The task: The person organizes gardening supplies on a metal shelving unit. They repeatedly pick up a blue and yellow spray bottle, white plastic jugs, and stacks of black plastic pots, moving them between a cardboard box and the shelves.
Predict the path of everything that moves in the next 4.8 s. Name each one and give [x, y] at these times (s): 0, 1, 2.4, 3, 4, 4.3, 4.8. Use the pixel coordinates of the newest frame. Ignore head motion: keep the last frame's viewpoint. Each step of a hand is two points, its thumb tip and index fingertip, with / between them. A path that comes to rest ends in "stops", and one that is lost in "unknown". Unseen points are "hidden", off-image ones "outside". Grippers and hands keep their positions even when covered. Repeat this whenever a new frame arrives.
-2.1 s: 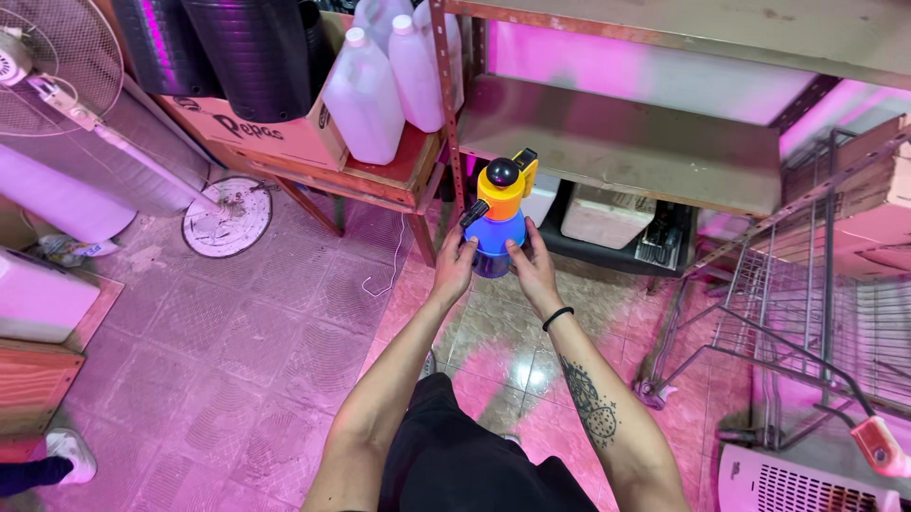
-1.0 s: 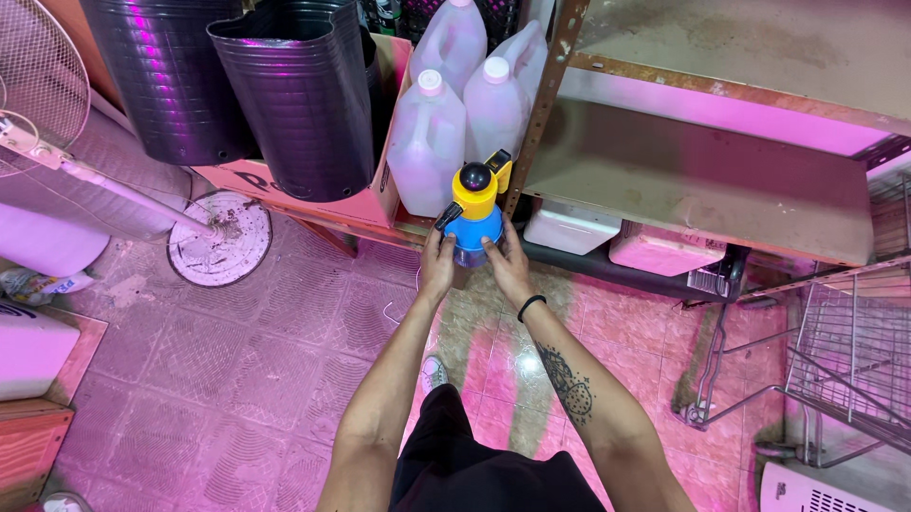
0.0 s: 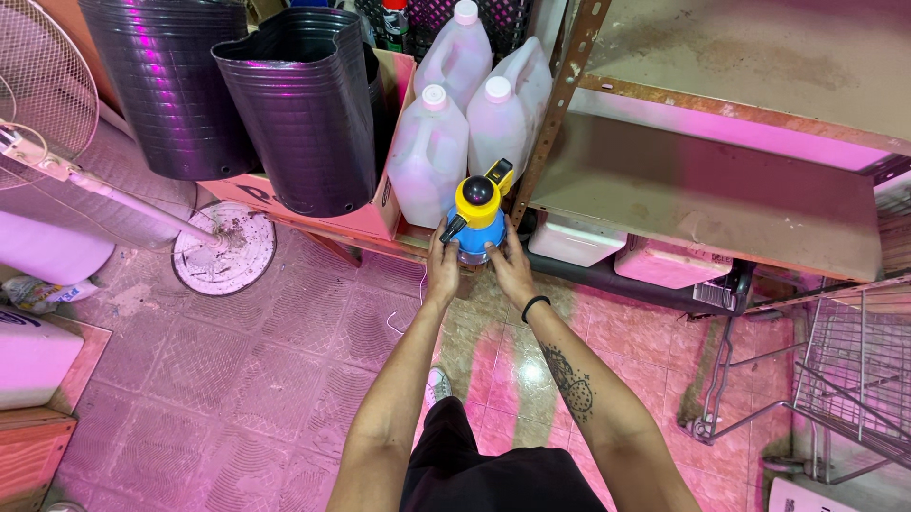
left hand: [455, 242]/[446, 215] [461, 234]/[449, 208] [426, 286]/[414, 254] [522, 428]/[513, 380] outside outside outside
right hand: [488, 238]/[507, 211] [486, 232]/[506, 209] [529, 285]/[535, 253] [701, 435]/[699, 391] outside outside outside

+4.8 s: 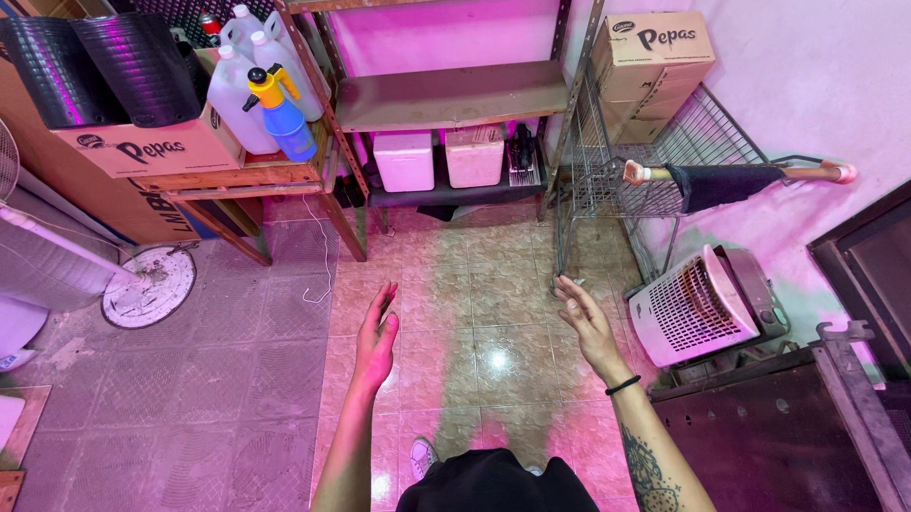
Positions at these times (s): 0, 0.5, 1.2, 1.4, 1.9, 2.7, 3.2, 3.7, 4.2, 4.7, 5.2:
blue and yellow spray bottle: [283, 117] [283, 117] [283, 117] [283, 117] [283, 117] [283, 117] [283, 117] [284, 132] [287, 133] [350, 116] [377, 87]
left hand: [394, 314]/[388, 284] [314, 325]/[352, 286] [401, 327]/[389, 296] [401, 327]/[391, 298] [382, 305]/[371, 280] [281, 202]/[275, 188] [274, 166]/[270, 157] [273, 156]/[269, 157] [280, 160]/[277, 162] [348, 146]/[342, 138] [372, 109]/[368, 108]
right hand: [568, 300]/[562, 275] [651, 294]/[605, 264] [565, 323]/[563, 291] [570, 312]/[566, 282] [523, 266]/[514, 243] [365, 168]/[363, 156] [329, 145]/[330, 137] [295, 130]/[302, 122] [296, 135]/[302, 126] [360, 125]/[373, 117] [385, 100]/[399, 97]

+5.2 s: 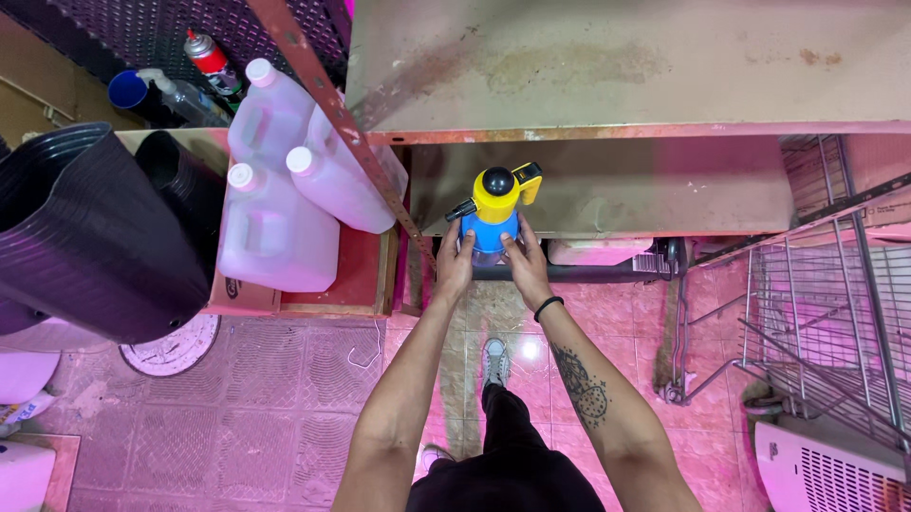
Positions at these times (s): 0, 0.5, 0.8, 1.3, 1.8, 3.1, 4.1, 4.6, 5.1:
blue and yellow spray bottle: [492, 218] [492, 180] [494, 178] [485, 175] stops
white plastic jug: [278, 233] [278, 233] [278, 233] [278, 233] [278, 233] [339, 330] [569, 235] [571, 185] [577, 182]
left hand: [473, 227]/[461, 210] [476, 182]/[466, 171] [478, 196]/[464, 179] [323, 304]/[317, 284] [246, 289]/[234, 271] [316, 381]/[294, 354] [537, 258]/[526, 231] [545, 190]/[534, 174] [549, 201]/[536, 187]
right hand: [502, 232]/[519, 211] [502, 179]/[518, 164] [507, 190]/[525, 171] [422, 265]/[436, 244] [304, 284]/[322, 251] [377, 352]/[385, 320] [604, 267]/[611, 246] [599, 192]/[606, 182] [608, 202]/[616, 196]

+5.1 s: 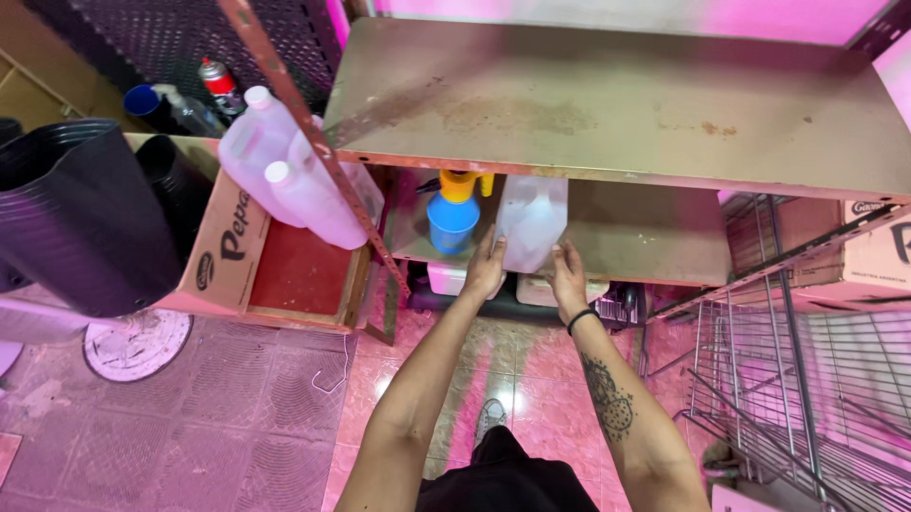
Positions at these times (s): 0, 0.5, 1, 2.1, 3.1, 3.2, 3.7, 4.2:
white plastic jug: [325, 192] [325, 192] [325, 192] [297, 187] [335, 333] [362, 341] [515, 358] [619, 282]
left hand: [503, 235]/[495, 223] [373, 338]/[381, 318] [255, 350]/[266, 324] [255, 201]/[273, 193] [302, 360]/[304, 339] [328, 367]/[330, 345] [481, 372]/[477, 352] [586, 293]/[572, 280]
right hand: [555, 241]/[567, 238] [456, 333]/[467, 308] [346, 355]/[361, 325] [288, 239]/[323, 210] [362, 364]/[383, 334] [389, 377]/[407, 350] [540, 402]/[558, 374] [645, 315]/[656, 297]

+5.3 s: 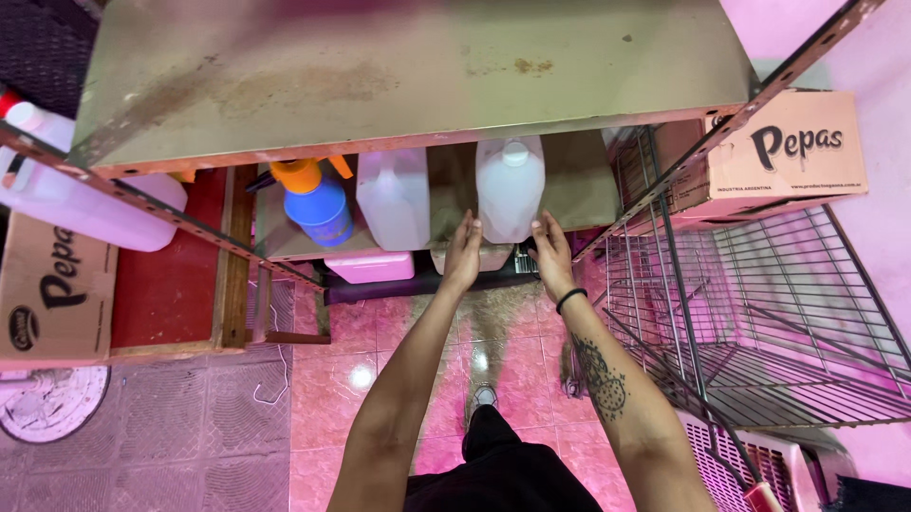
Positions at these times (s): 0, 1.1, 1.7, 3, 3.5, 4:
white plastic jug: [93, 192] [93, 192] [93, 192] [84, 271] [219, 355] [434, 333]
left hand: [479, 218]/[469, 209] [39, 408]/[58, 375] [41, 273]/[66, 266] [30, 325]/[59, 319] [146, 422]/[162, 385] [391, 372]/[393, 346]
right hand: [534, 220]/[545, 210] [197, 386]/[211, 350] [99, 266]/[136, 243] [86, 290]/[117, 262] [236, 390]/[259, 349] [461, 379]/[473, 348]

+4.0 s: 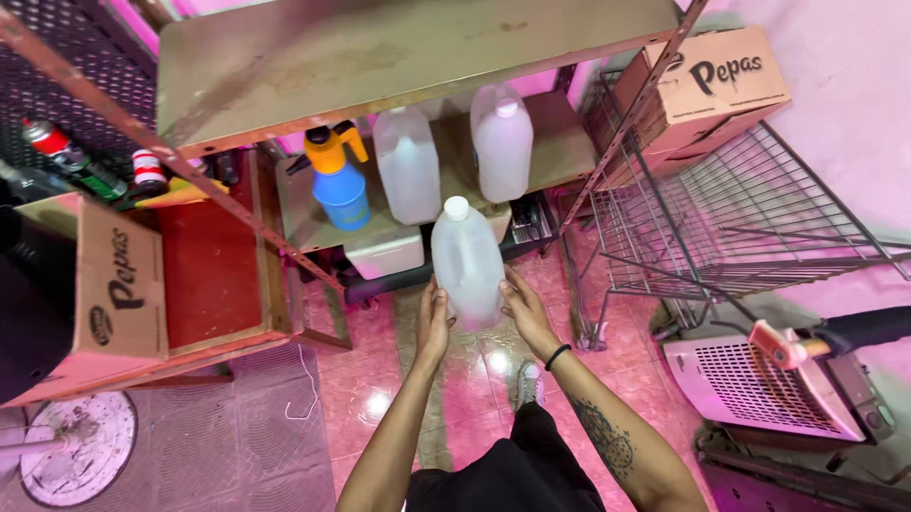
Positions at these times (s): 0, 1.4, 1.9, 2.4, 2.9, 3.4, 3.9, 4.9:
white plastic jug: [467, 263] [560, 130] [567, 127] stops
dented black plastic pot stack: [28, 306] [28, 306] [28, 306] [28, 306] [28, 306] [28, 306] outside [123, 173]
left hand: [442, 290]/[435, 277] [545, 127]/[528, 127] [549, 189]/[543, 176] [333, 322]/[339, 303] [35, 444]/[36, 420] outside outside [39, 292]/outside
right hand: [501, 281]/[504, 263] [595, 116]/[591, 114] [595, 172]/[592, 165] [427, 273]/[417, 256] [179, 335]/[177, 313] [27, 288]/[53, 255] outside [175, 253]/[193, 151]

